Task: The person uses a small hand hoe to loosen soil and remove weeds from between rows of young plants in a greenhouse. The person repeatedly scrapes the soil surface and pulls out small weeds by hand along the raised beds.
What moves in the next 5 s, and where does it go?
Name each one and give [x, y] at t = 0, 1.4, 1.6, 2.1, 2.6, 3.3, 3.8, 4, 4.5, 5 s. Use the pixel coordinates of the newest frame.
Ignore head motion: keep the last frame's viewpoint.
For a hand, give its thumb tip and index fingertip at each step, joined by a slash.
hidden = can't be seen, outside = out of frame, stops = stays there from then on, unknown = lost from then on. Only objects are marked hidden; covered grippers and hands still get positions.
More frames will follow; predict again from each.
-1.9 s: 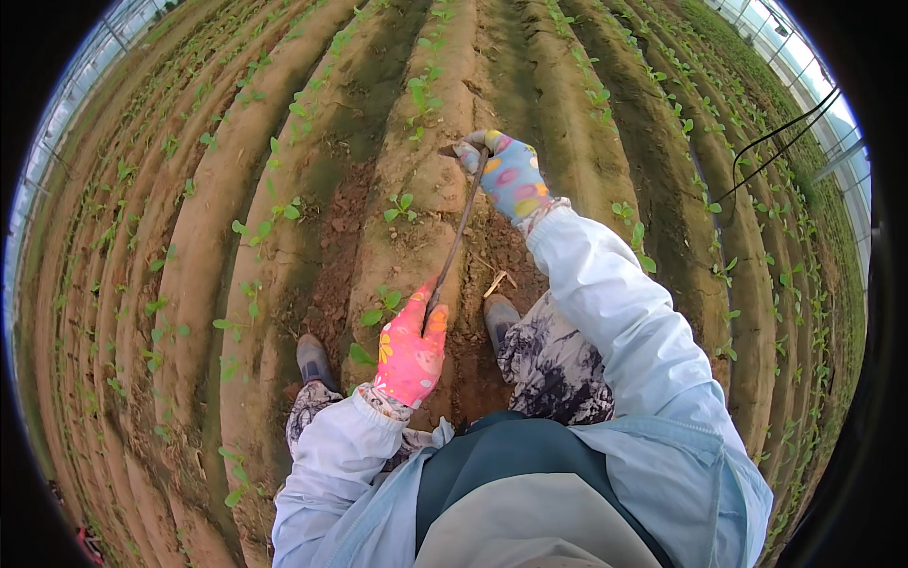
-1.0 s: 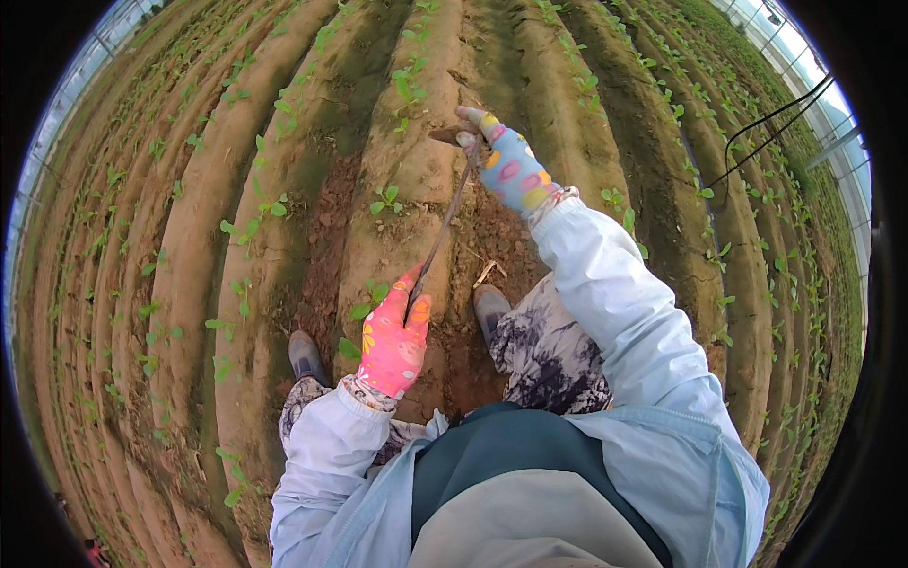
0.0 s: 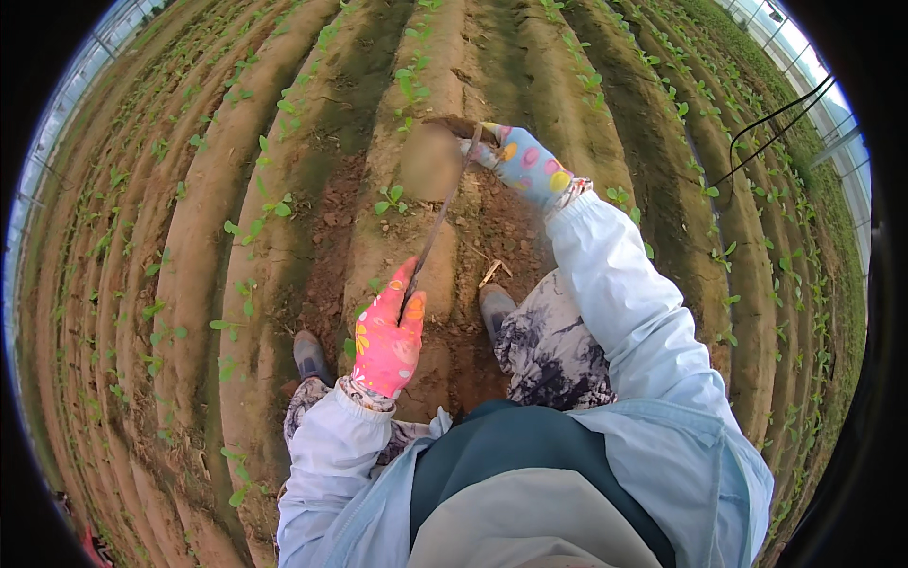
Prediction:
small metal hand hoe: [447, 206] [437, 212] [428, 200] [451, 212] [453, 208] [436, 201] [422, 197] [403, 195] [413, 197] [440, 202]
left hand: [419, 299]/[411, 266] [403, 291]/[397, 262] [399, 287]/[392, 259] [402, 298]/[434, 298] [413, 280]/[428, 282] [415, 279]/[416, 270] [402, 279]/[407, 266] [391, 276]/[399, 264] [397, 272]/[409, 266] [413, 280]/[415, 264]
right hand: [463, 146]/[455, 138] [490, 177]/[482, 162] [485, 175]/[477, 162] [493, 168]/[468, 114] [498, 132]/[460, 133] [457, 116]/[463, 135] [475, 123]/[464, 110] [479, 142]/[465, 126] [511, 115]/[508, 117] [475, 107]/[457, 129]

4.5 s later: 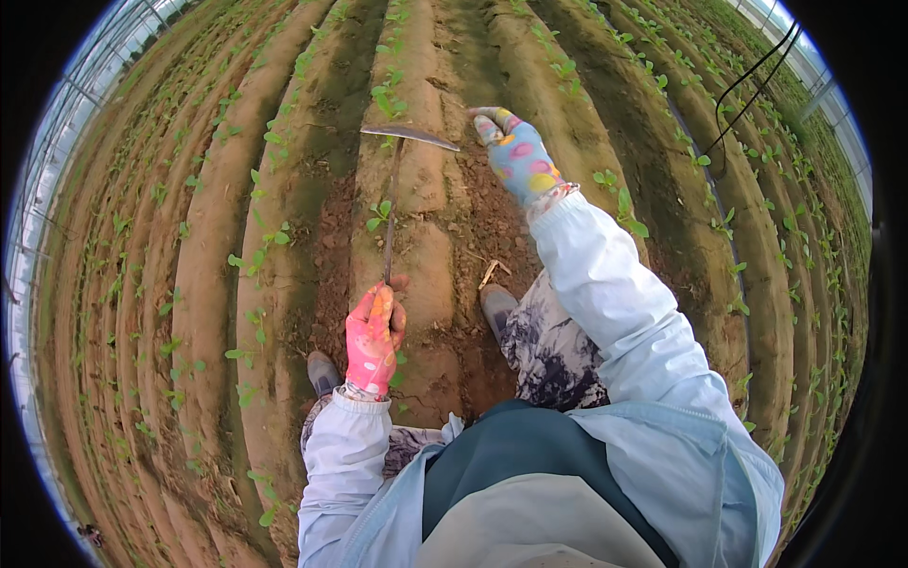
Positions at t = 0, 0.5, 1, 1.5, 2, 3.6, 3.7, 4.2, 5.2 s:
small metal hand hoe: [392, 213] [416, 215] [408, 219] [414, 208] [430, 209] [358, 209] [360, 206] [370, 100] [693, 289]
left hand: [385, 288]/[398, 280] [402, 293]/[404, 277] [396, 295]/[395, 277] [409, 296]/[391, 266] [427, 300]/[409, 270] [378, 296]/[354, 266] [380, 296]/[353, 268] [416, 304]/[369, 268] [350, 319]/[350, 301]
right hand: [475, 118]/[475, 120] [435, 117]/[424, 141] [447, 138]/[435, 141] [422, 144]/[430, 132] [442, 116]/[439, 112] [381, 270]/[383, 261] [368, 269]/[379, 268] [381, 158]/[363, 173] [690, 323]/[688, 314]

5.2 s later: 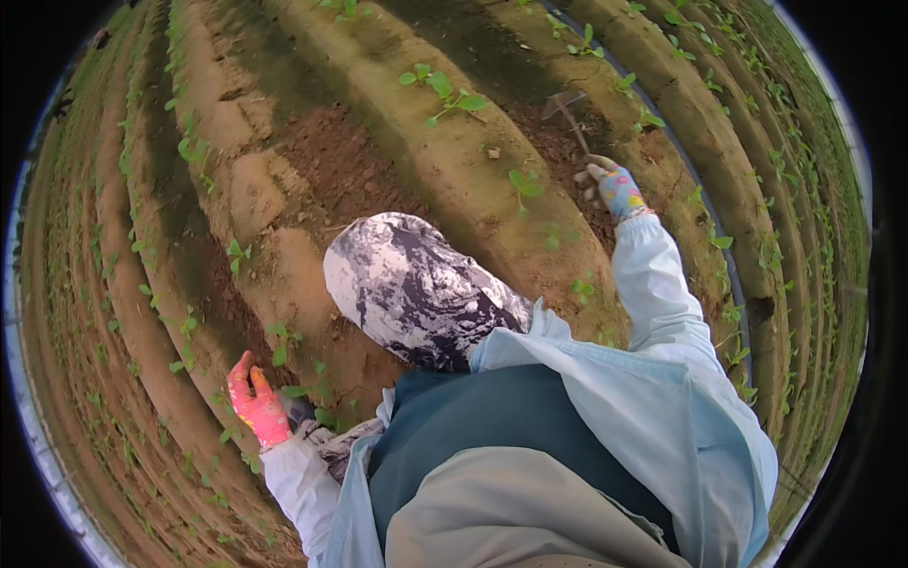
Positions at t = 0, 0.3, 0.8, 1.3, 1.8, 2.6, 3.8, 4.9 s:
small metal hand hoe: [576, 131] [603, 198] [594, 190] hidden hidden hidden hidden hidden
left hand: [250, 371]/[242, 357] [220, 443]/[210, 434] [172, 431]/[159, 420] [126, 358]/[104, 336] [89, 400]/[77, 381] [171, 190]/[175, 178] [207, 188]/[202, 195] [267, 170]/[286, 163]
right hand: [590, 168]/[586, 158] [614, 196]/[610, 193] [598, 192]/[598, 189] [602, 202]/[597, 195] [598, 203]/[599, 202] [616, 202]/[613, 198] [614, 225]/[617, 227] [578, 216]/[580, 214]

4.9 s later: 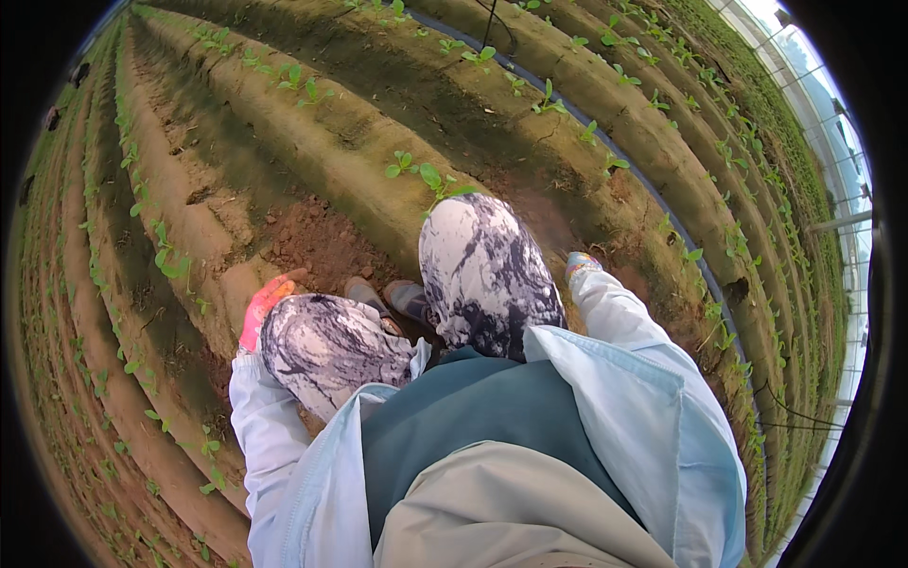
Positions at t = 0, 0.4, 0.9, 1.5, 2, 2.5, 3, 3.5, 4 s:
small metal hand hoe: hidden [612, 261] [661, 142] [505, 117] [471, 100] [480, 106] [474, 112] [535, 89] [520, 87]
left hand: [287, 283]/[302, 273] [281, 274]/[298, 264] [279, 270]/[297, 262] [292, 331]/[270, 308] [288, 300]/[253, 275] [265, 334]/[240, 315] [264, 317]/[234, 303] [236, 334]/[215, 326] [231, 359]/[210, 341]
right hand: [571, 267]/[572, 264] [615, 280]/[616, 266] [666, 172]/[670, 163] [528, 136]/[522, 131] [486, 114]/[482, 111] [498, 127]/[493, 122] [493, 132]/[488, 126] [530, 101]/[531, 98] [511, 108]/[522, 111]

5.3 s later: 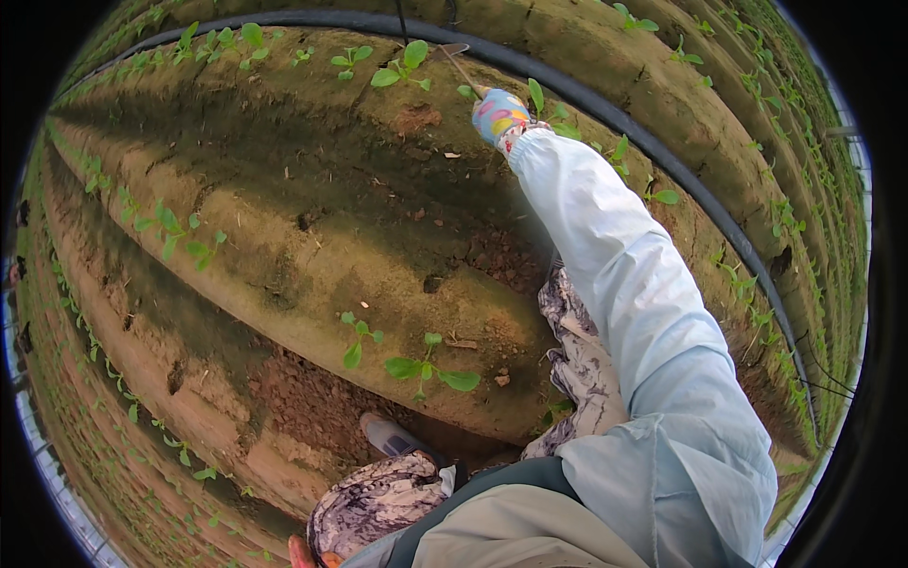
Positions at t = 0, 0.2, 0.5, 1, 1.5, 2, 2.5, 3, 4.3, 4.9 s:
small metal hand hoe: [464, 75] [468, 68] [468, 66] [499, 57] [404, 197] [353, 183] [435, 210] [526, 248] [342, 219] [349, 235]
left hand: [304, 542]/[283, 534] [306, 543]/[285, 537] [311, 547]/[290, 538] [325, 546]/[298, 538] [346, 557]/[313, 549] outside/[317, 560] [351, 555]/[312, 546] [349, 560]/[315, 552] outside/[341, 555] [367, 565]/[336, 555]
right hand: [472, 99]/[474, 92] [479, 101]/[480, 90] [480, 97]/[480, 86] [508, 98]/[511, 87] [432, 217]/[438, 226] [378, 204]/[389, 203] [465, 228]/[475, 227] [563, 259]/[573, 261] [390, 244]/[402, 241] [388, 259]/[399, 256]

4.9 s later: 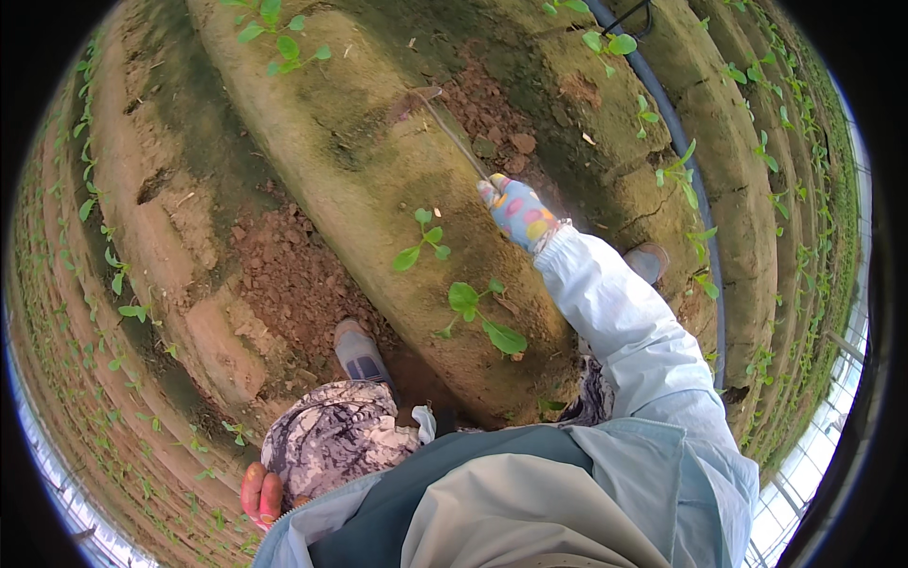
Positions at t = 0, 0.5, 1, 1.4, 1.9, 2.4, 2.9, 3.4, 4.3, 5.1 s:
small metal hand hoe: [454, 138] [495, 114] [496, 115] [556, 176] [581, 238] [597, 264] [565, 256] [567, 272] [563, 257] [572, 236]
left hand: [298, 495]/[267, 473] [288, 493]/[260, 471] [280, 486]/[254, 467] [276, 487]/[251, 468] [296, 494]/[261, 466] [301, 502]/[266, 475] [306, 518]/[272, 498] [306, 508]/[271, 500] [300, 504]/[264, 497] [313, 520]/[287, 521]
right hand: [480, 184]/[485, 187] [504, 149]/[508, 158] [522, 156]/[528, 160] [582, 218]/[588, 221] [612, 286]/[613, 281] [629, 314]/[632, 302] [598, 328]/[601, 303] [606, 337]/[607, 305] [594, 344]/[611, 286] [554, 353]/[546, 327]

